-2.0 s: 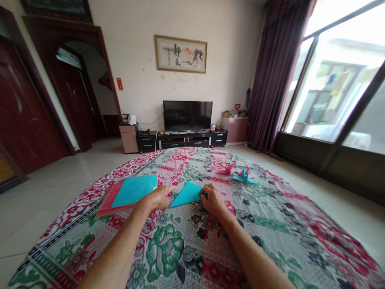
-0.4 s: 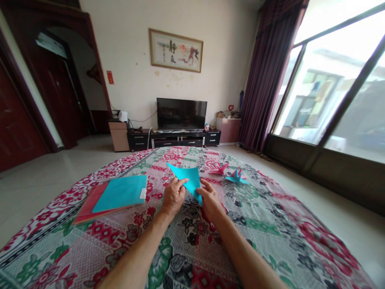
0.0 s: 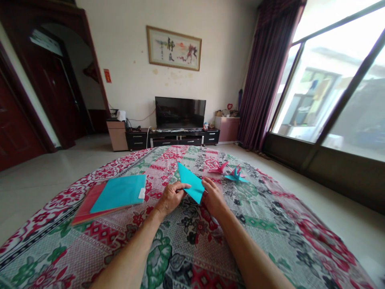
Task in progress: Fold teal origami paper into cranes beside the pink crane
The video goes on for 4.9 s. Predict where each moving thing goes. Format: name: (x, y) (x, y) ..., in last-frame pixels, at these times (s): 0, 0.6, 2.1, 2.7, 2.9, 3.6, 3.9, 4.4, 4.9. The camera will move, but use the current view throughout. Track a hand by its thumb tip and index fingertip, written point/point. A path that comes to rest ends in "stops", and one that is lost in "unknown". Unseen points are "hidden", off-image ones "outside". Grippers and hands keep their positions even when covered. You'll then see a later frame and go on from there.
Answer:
teal origami paper: (191, 183) (192, 184) (192, 184) (187, 187) (187, 187) (186, 191) (185, 191) (186, 183) (186, 181)
left hand: (184, 191)/(192, 188) (187, 187)/(188, 187) (189, 185)/(185, 178) (187, 180)/(187, 184) (187, 180)/(185, 183) (183, 177)/(183, 181) (182, 177)/(182, 182) (176, 172)/(176, 175) (174, 173)/(174, 175)
right hand: (202, 181)/(202, 178) (198, 196)/(190, 187) (193, 190)/(191, 189) (192, 195)/(190, 192) (191, 194)/(191, 182) (191, 197)/(187, 193) (191, 196)/(187, 193) (194, 188)/(196, 178) (200, 182)/(199, 177)

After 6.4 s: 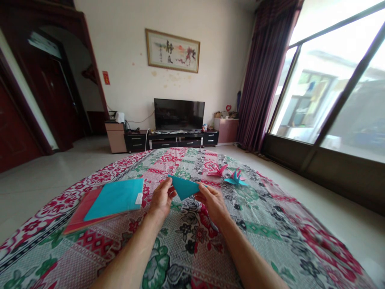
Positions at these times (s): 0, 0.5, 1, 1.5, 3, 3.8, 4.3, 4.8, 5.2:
teal origami paper: (184, 187) (186, 190) (186, 191) (186, 192) (186, 196) (185, 190) (186, 199) stops
left hand: (172, 178)/(171, 180) (174, 180)/(174, 185) (174, 180)/(175, 187) (173, 182)/(174, 191) (172, 186)/(174, 192) (171, 180)/(173, 188) (171, 188)/(172, 192) (173, 190)/(173, 193) (174, 191)/(173, 193)
right hand: (201, 186)/(196, 184) (202, 186)/(198, 187) (202, 186)/(198, 188) (202, 186)/(198, 194) (201, 191)/(199, 195) (202, 190)/(199, 194) (202, 195)/(199, 196) (202, 199)/(201, 199) (201, 199)/(194, 193)

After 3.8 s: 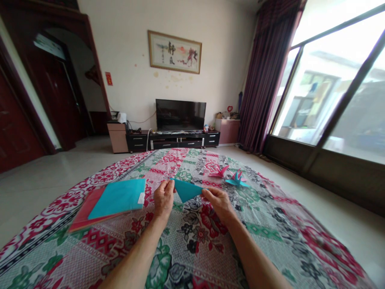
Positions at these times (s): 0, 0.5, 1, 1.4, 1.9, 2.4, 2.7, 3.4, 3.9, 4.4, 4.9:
teal origami paper: (186, 190) (188, 199) (188, 201) (188, 201) (186, 201) stops
left hand: (173, 180)/(175, 188) (172, 189)/(174, 193) (175, 191)/(174, 193) stops
right hand: (204, 191)/(201, 195) (204, 196)/(201, 196) (204, 199)/(202, 200) (202, 200)/(195, 194) (198, 201)/(191, 200) (190, 201)/(192, 201) (189, 201)/(190, 203) (188, 206)/(186, 205) (187, 209)/(185, 205) (187, 209)/(177, 203) (187, 214)/(179, 208)

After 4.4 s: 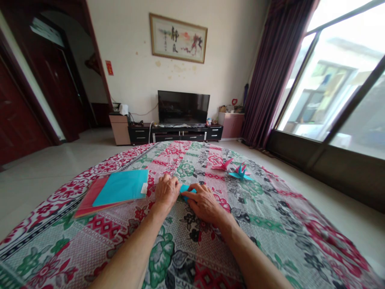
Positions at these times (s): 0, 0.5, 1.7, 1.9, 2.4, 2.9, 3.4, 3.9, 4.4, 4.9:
teal origami paper: (186, 189) (187, 191) (189, 191) (188, 191) (191, 192) (189, 192) (192, 188) (194, 184) (192, 179) (193, 180)
left hand: (179, 182)/(176, 185) (179, 182)/(176, 184) (188, 200)/(177, 186) (188, 201)/(178, 186) (188, 201)/(177, 186) (188, 201)/(178, 186) (186, 196)/(181, 177) (186, 184)/(187, 180) (188, 188)/(190, 185) (178, 178)/(181, 172)
right hand: (189, 200)/(180, 194) (189, 205)/(182, 199) (197, 206)/(189, 201) (197, 205)/(189, 201) (210, 196)/(204, 199) (203, 190)/(200, 185) (202, 190)/(199, 186) (204, 185)/(201, 184) (202, 182)/(202, 177) (201, 184)/(201, 179)

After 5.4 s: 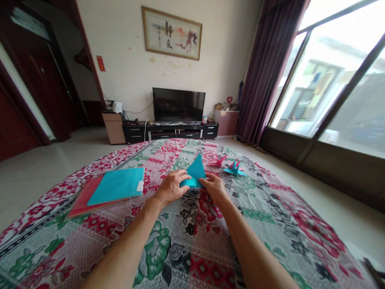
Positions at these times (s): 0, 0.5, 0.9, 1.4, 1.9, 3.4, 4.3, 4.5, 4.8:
teal origami paper: (195, 173) (194, 175) (190, 176) (188, 178) stops
left hand: (189, 186)/(192, 179) (183, 177)/(187, 174) (177, 171)/(177, 170) (172, 174)/(168, 163) (173, 177)/(177, 173) (184, 195)/(189, 195) (181, 188)/(181, 188) (181, 187)/(180, 187) (182, 185)/(182, 175)
right hand: (199, 178)/(200, 175) (202, 174)/(198, 177) (199, 179)/(197, 178) (200, 178)/(198, 178) (199, 190)/(190, 181) (196, 187)/(191, 185) (196, 192)/(192, 194) (196, 194)/(193, 194) (197, 193)/(195, 192)

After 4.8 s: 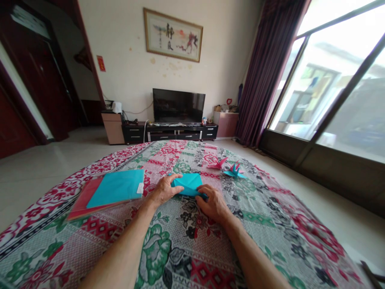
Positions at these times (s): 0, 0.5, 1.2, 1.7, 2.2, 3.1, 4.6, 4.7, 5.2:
left hand: (182, 188)/(182, 178) (175, 194)/(179, 191) (179, 187)/(181, 176) (180, 187)/(179, 186) (178, 187)/(179, 184) (184, 193)/(180, 183) (185, 187)/(184, 175) stops
right hand: (198, 196)/(195, 195) (200, 204)/(196, 200) (203, 201)/(202, 201) (198, 203)/(196, 204) (203, 203)/(193, 206) (206, 207)/(194, 210) (198, 206)/(187, 207) stops

